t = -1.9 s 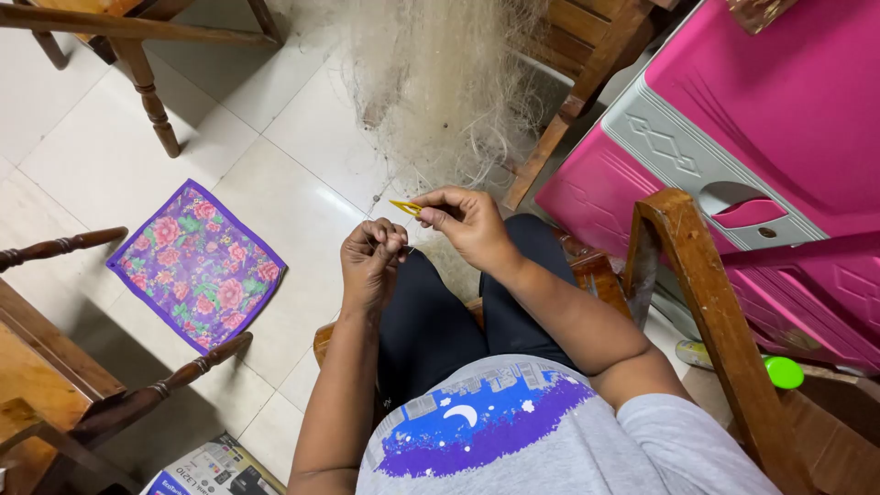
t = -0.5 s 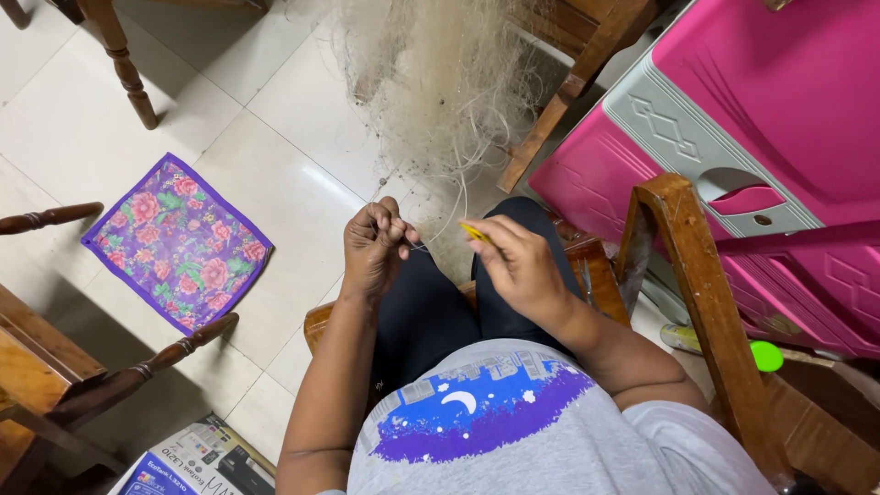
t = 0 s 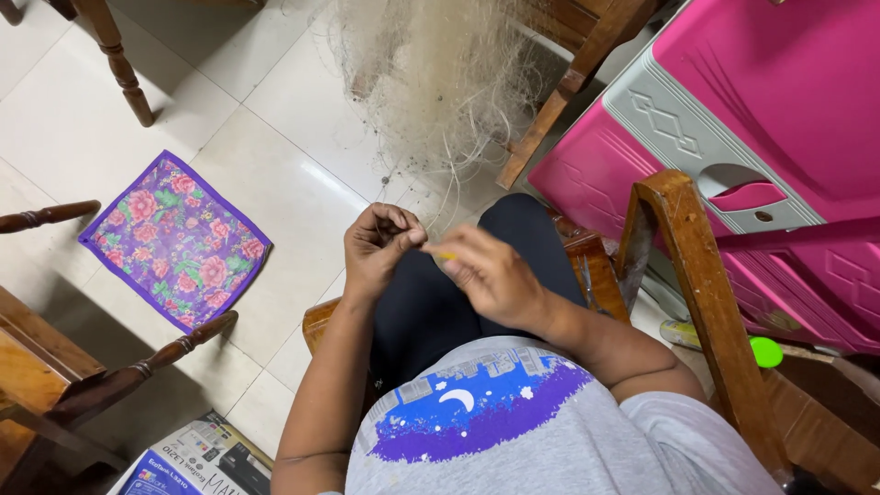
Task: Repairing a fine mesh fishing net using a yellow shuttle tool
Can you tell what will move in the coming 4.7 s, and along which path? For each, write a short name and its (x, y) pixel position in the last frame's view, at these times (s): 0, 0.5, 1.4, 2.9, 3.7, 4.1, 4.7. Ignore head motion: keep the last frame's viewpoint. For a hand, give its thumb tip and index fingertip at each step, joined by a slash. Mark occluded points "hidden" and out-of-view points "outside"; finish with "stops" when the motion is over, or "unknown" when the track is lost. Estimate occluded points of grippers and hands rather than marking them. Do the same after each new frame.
yellow netting shuttle: (448, 256) (435, 215) (484, 248) (517, 210) (474, 201) (475, 206) (435, 211)
fine mesh fishing net: (437, 104) (441, 99) (434, 96) (433, 97) (443, 86) (438, 86) (443, 92)
left hand: (421, 232)/(402, 227) (415, 225)/(396, 223) (410, 215)/(389, 220) (399, 192)/(359, 201) (399, 193)/(378, 211) (402, 193)/(384, 210) (409, 201)/(389, 215)
right hand: (446, 260)/(427, 251) (430, 213)/(425, 213) (434, 255)/(433, 237) (479, 196)/(476, 196) (453, 203)/(433, 179) (444, 206)/(433, 185) (434, 215)/(431, 203)

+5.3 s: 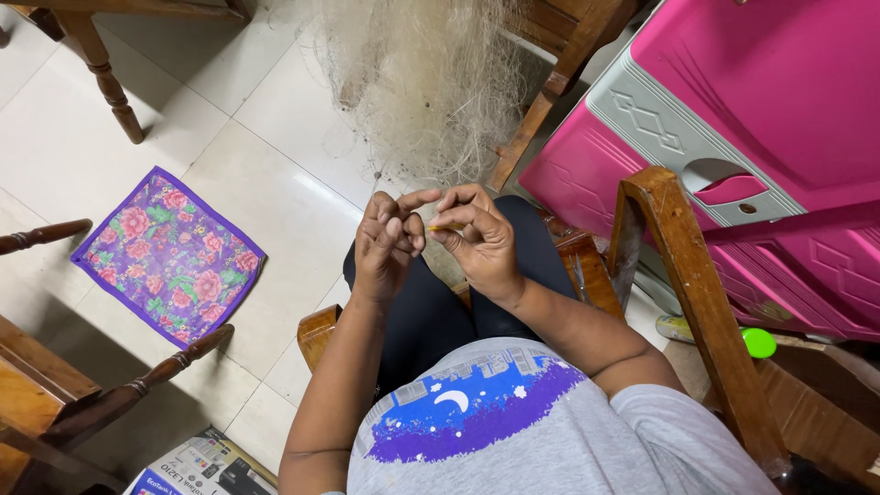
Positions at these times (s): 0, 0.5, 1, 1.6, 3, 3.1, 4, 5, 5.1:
yellow netting shuttle: (439, 228) (516, 259) (482, 238) (470, 264) (414, 250) (411, 254) (565, 251) (463, 250) (475, 245)
left hand: (397, 216)/(384, 218) (379, 215)/(366, 222) (372, 216)/(358, 223) (418, 231)/(368, 228) (391, 230)/(393, 227) (398, 227)/(400, 225) (407, 244)/(373, 232) (395, 226)/(422, 257) (387, 224)/(413, 227)
right hand: (434, 228)/(433, 222) (525, 269)/(537, 268) (472, 236)/(460, 218) (441, 271)/(437, 274) (419, 247)/(414, 237) (416, 250)/(410, 243) (618, 259)/(627, 259) (432, 218)/(431, 211) (449, 211)/(450, 207)

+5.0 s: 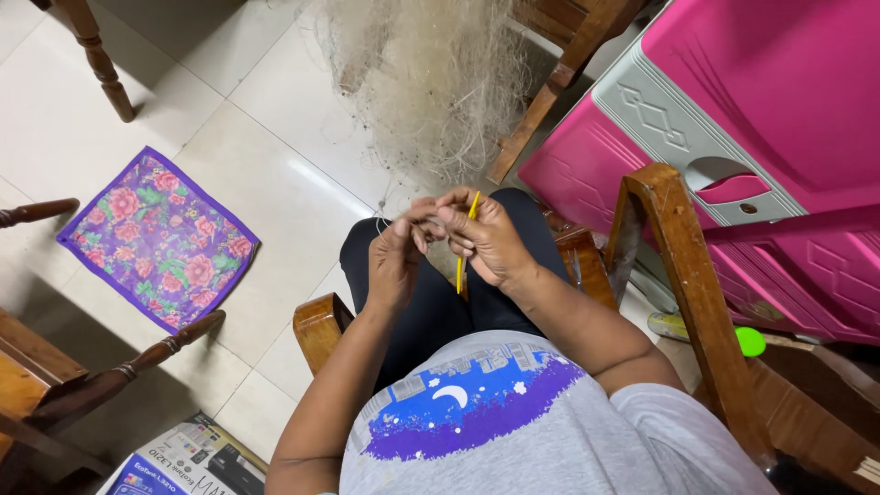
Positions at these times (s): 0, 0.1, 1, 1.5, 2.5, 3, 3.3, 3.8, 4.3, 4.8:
yellow netting shuttle: (466, 242) (479, 237) (563, 205) (575, 200) (572, 189) (464, 244) (494, 230) (492, 230) (488, 236) (490, 245)
fine mesh fishing net: (429, 96) (428, 98) (435, 118) (434, 119) (427, 119) (434, 120) stops
left hand: (399, 216)/(424, 248) (389, 214)/(416, 217) (378, 219)/(370, 209) (369, 225)/(380, 217) (385, 230)/(393, 217) (393, 232)/(396, 216) (389, 235)/(394, 218) (419, 239)/(428, 227) (414, 237)/(422, 233) (415, 238)/(419, 241)
right hand: (436, 209)/(435, 201) (453, 202)/(455, 198) (558, 158)/(565, 154) (576, 152)/(583, 149) (565, 153)/(586, 132) (436, 232)/(429, 225) (454, 226)/(446, 220) (448, 228)/(438, 220) (452, 223)/(447, 221) (455, 227)/(446, 229)

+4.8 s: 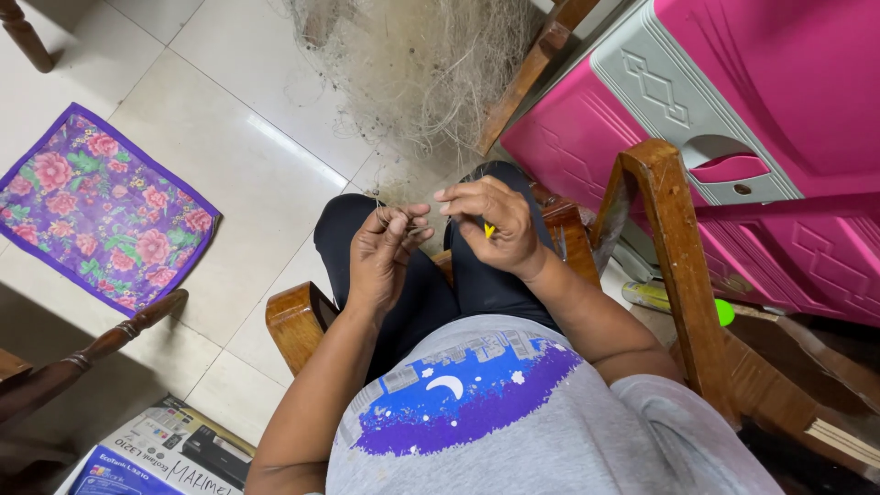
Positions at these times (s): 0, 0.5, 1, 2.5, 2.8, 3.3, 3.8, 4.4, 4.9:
yellow netting shuttle: (490, 230) (456, 220) (448, 243) (435, 225) (438, 220) (434, 219) (442, 209) (435, 207) (432, 203)
fine mesh fishing net: (429, 83) (425, 114) (416, 129) (409, 124) (411, 125) stops
left hand: (401, 218)/(405, 221) (378, 260)/(385, 260) (356, 277)/(364, 274) (347, 277)/(362, 274) (346, 277)/(354, 283) (376, 278)/(378, 270) (361, 285)/(366, 288) (371, 281)/(364, 265) (359, 278)/(359, 281)
right hand: (449, 209)/(441, 213) (423, 231)/(391, 222) (406, 247)/(375, 252) (389, 233)/(359, 228) (389, 228)/(369, 224) (377, 237)/(371, 237) (378, 226)/(366, 220) (372, 218)/(357, 219) (364, 215)/(351, 216)

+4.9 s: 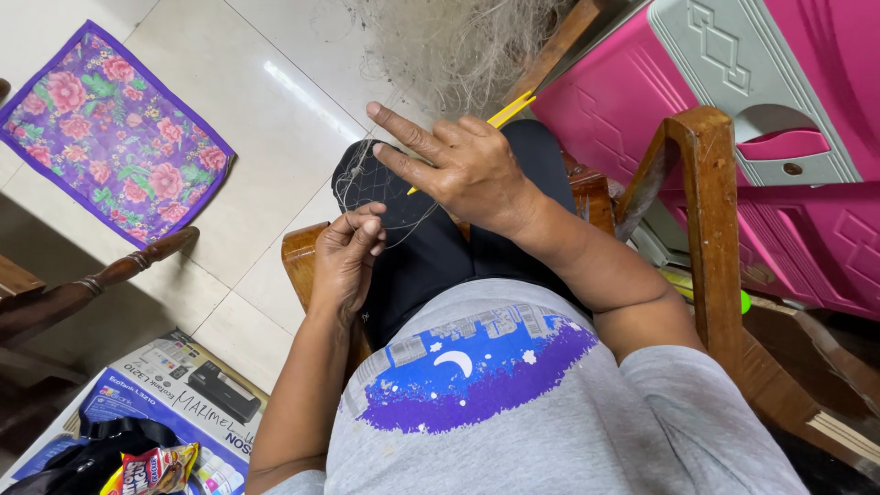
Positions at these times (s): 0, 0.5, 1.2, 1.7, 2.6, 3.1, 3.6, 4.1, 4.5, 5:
yellow netting shuttle: (472, 143) (471, 138) (451, 153) (460, 144) (455, 154) (468, 143) (478, 133) (476, 131) (486, 192) (476, 231)
left hand: (379, 223)/(379, 227) (386, 226)/(386, 227) (368, 210)/(367, 212) (365, 212)/(366, 216) (362, 210)/(362, 211) (387, 222)/(386, 216) (370, 219)/(376, 227) (376, 226)/(378, 235) (348, 220)/(355, 225) (394, 212)/(390, 194)
right hand: (398, 148)/(383, 148) (400, 139)/(377, 150) (394, 177)/(369, 182) (397, 158)/(361, 155) (392, 164)/(344, 161) (400, 152)/(354, 144) (406, 143)/(366, 134) (421, 134)/(361, 133) (463, 176)/(455, 189) (480, 194)/(476, 196)

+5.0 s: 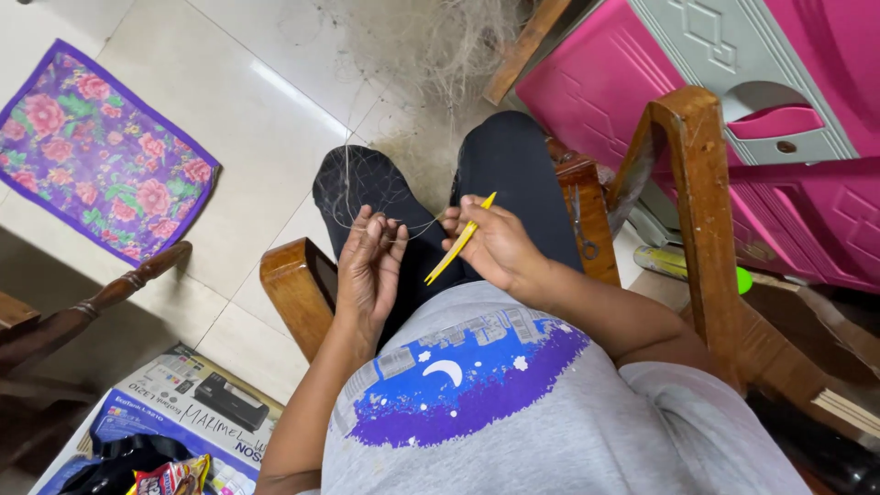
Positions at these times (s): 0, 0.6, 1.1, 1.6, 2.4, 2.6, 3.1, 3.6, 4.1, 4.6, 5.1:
yellow netting shuttle: (461, 239) (484, 199) (494, 197) (463, 273) (447, 249) (463, 242) (442, 265) (434, 268) (438, 280) (429, 300) (457, 247)
fine mesh fishing net: (429, 62) (438, 27) (449, 41) (439, 36) (427, 49) (426, 55) (427, 54) (435, 40) (436, 43) stops
left hand: (376, 227)/(371, 208) (423, 197)/(432, 199) (363, 166)/(388, 190) (320, 174)/(349, 197) (341, 196)/(355, 216) (341, 201)/(358, 219) (330, 201)/(349, 216) (390, 203)/(346, 211) (379, 200)/(333, 210) (375, 211)/(337, 206) (379, 199)/(334, 202)
right hand: (463, 201)/(459, 204) (472, 159)/(463, 164) (480, 155)/(465, 160) (426, 278)/(391, 265) (438, 258)/(396, 240) (453, 254)/(410, 232) (432, 275)/(390, 267) (428, 282)/(389, 281) (431, 288)/(397, 295) (430, 304)/(393, 318) (439, 234)/(412, 222)

